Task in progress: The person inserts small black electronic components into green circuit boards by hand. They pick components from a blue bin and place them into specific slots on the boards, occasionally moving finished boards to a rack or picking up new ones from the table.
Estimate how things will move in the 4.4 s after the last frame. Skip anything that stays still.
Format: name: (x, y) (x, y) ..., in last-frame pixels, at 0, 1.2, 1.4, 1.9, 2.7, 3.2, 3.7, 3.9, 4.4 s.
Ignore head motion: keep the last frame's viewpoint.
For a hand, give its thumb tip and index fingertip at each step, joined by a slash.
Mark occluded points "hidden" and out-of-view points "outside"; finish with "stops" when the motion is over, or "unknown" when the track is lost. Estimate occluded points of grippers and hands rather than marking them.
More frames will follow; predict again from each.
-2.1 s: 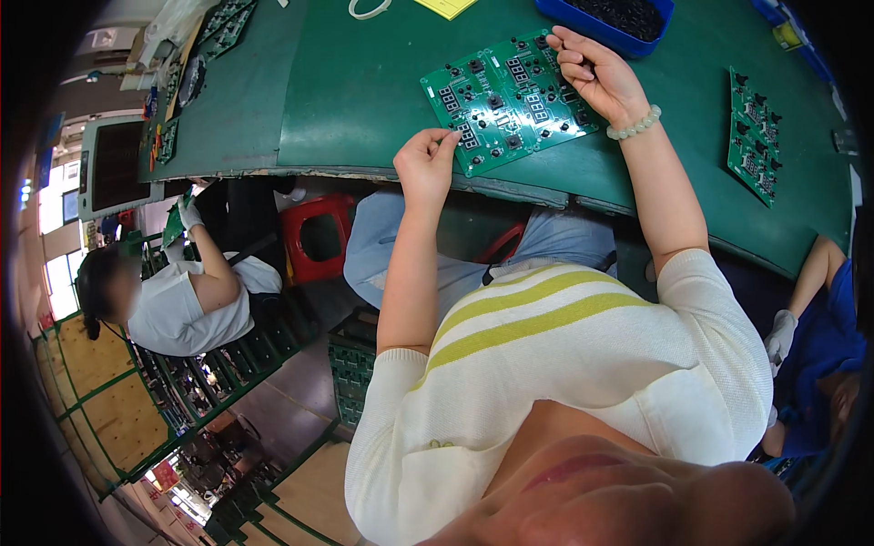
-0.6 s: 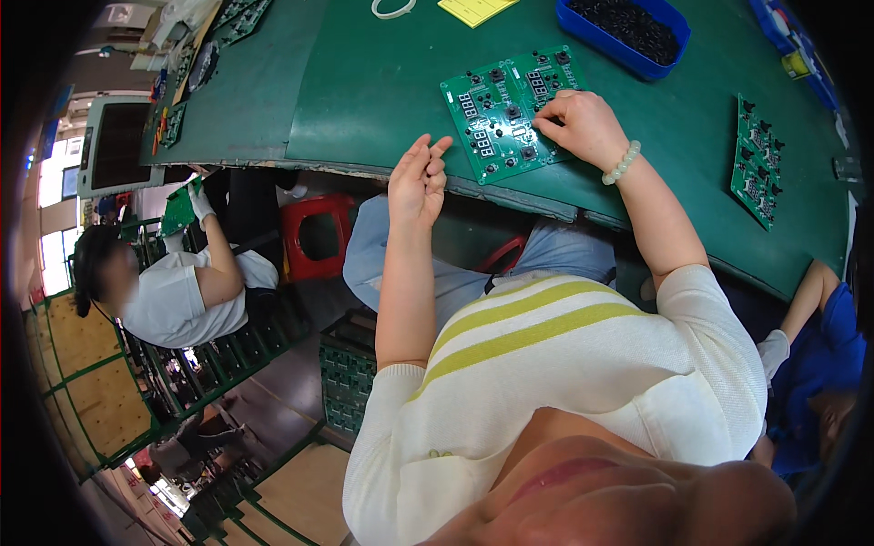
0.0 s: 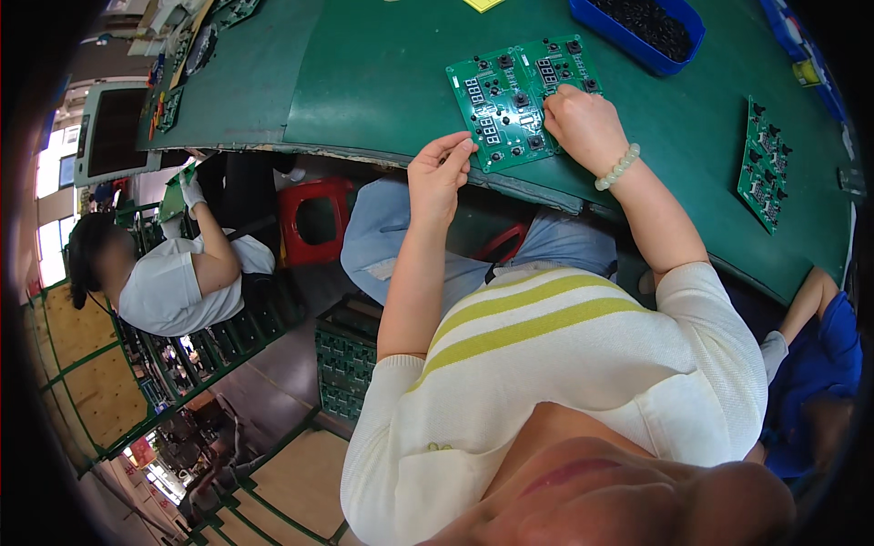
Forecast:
handful of small black components: hidden (587, 95) (583, 101) hidden hidden (596, 81) (625, 100) (628, 107) (619, 103)
handful of small black components: (442, 161) (456, 159) (458, 160) hidden hidden hidden hidden hidden (459, 181)
left hand: (469, 143)/(468, 135) (477, 140)/(472, 139) (476, 141)/(471, 138) (480, 142)/(474, 138) (443, 152)/(459, 152) (470, 163)/(476, 155) (472, 162)/(474, 157) (473, 162)/(473, 157) (482, 162)/(478, 159)
right hand: (551, 113)/(555, 112) (568, 63)/(550, 68) (560, 72)/(543, 78) (512, 107)/(514, 99) (513, 114)/(510, 109) (574, 56)/(558, 45) (601, 70)/(585, 67) (602, 83)/(588, 74) (593, 113)/(594, 109)

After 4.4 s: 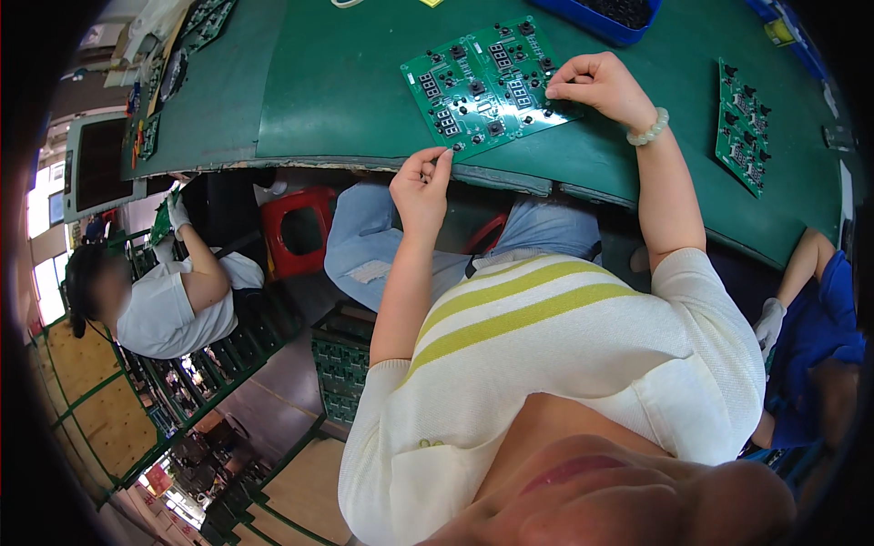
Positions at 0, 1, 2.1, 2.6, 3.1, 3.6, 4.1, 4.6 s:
left hand: (448, 155)/(444, 153) (452, 160)/(449, 149) (403, 142)/(421, 134) (441, 138)/(446, 138) (467, 130)/(458, 130) (469, 133)/(466, 130) stops
right hand: (553, 92)/(554, 89) (559, 106)/(550, 99) (564, 54)/(548, 48) (550, 79)/(546, 70) (550, 107)/(547, 99) (546, 109)/(550, 106) stops

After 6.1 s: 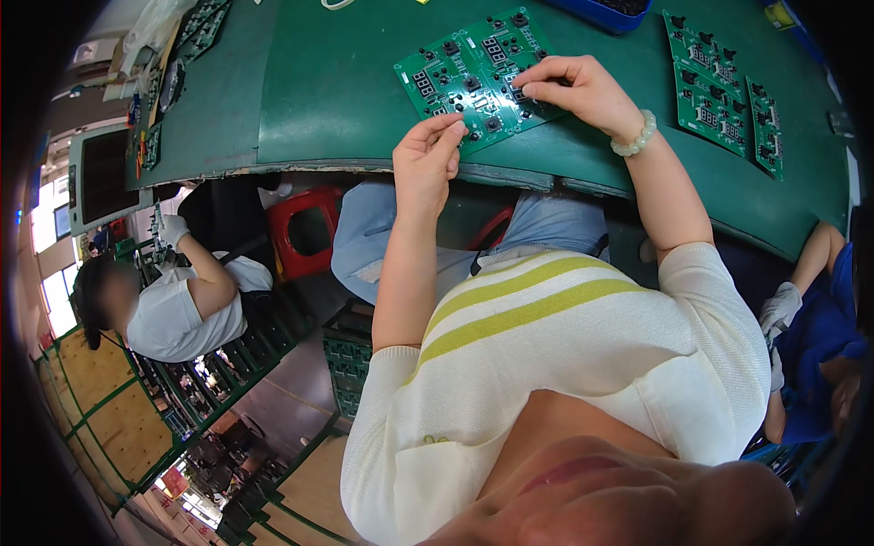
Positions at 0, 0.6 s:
right hand: (525, 93)/(518, 86) (523, 125)/(521, 119)

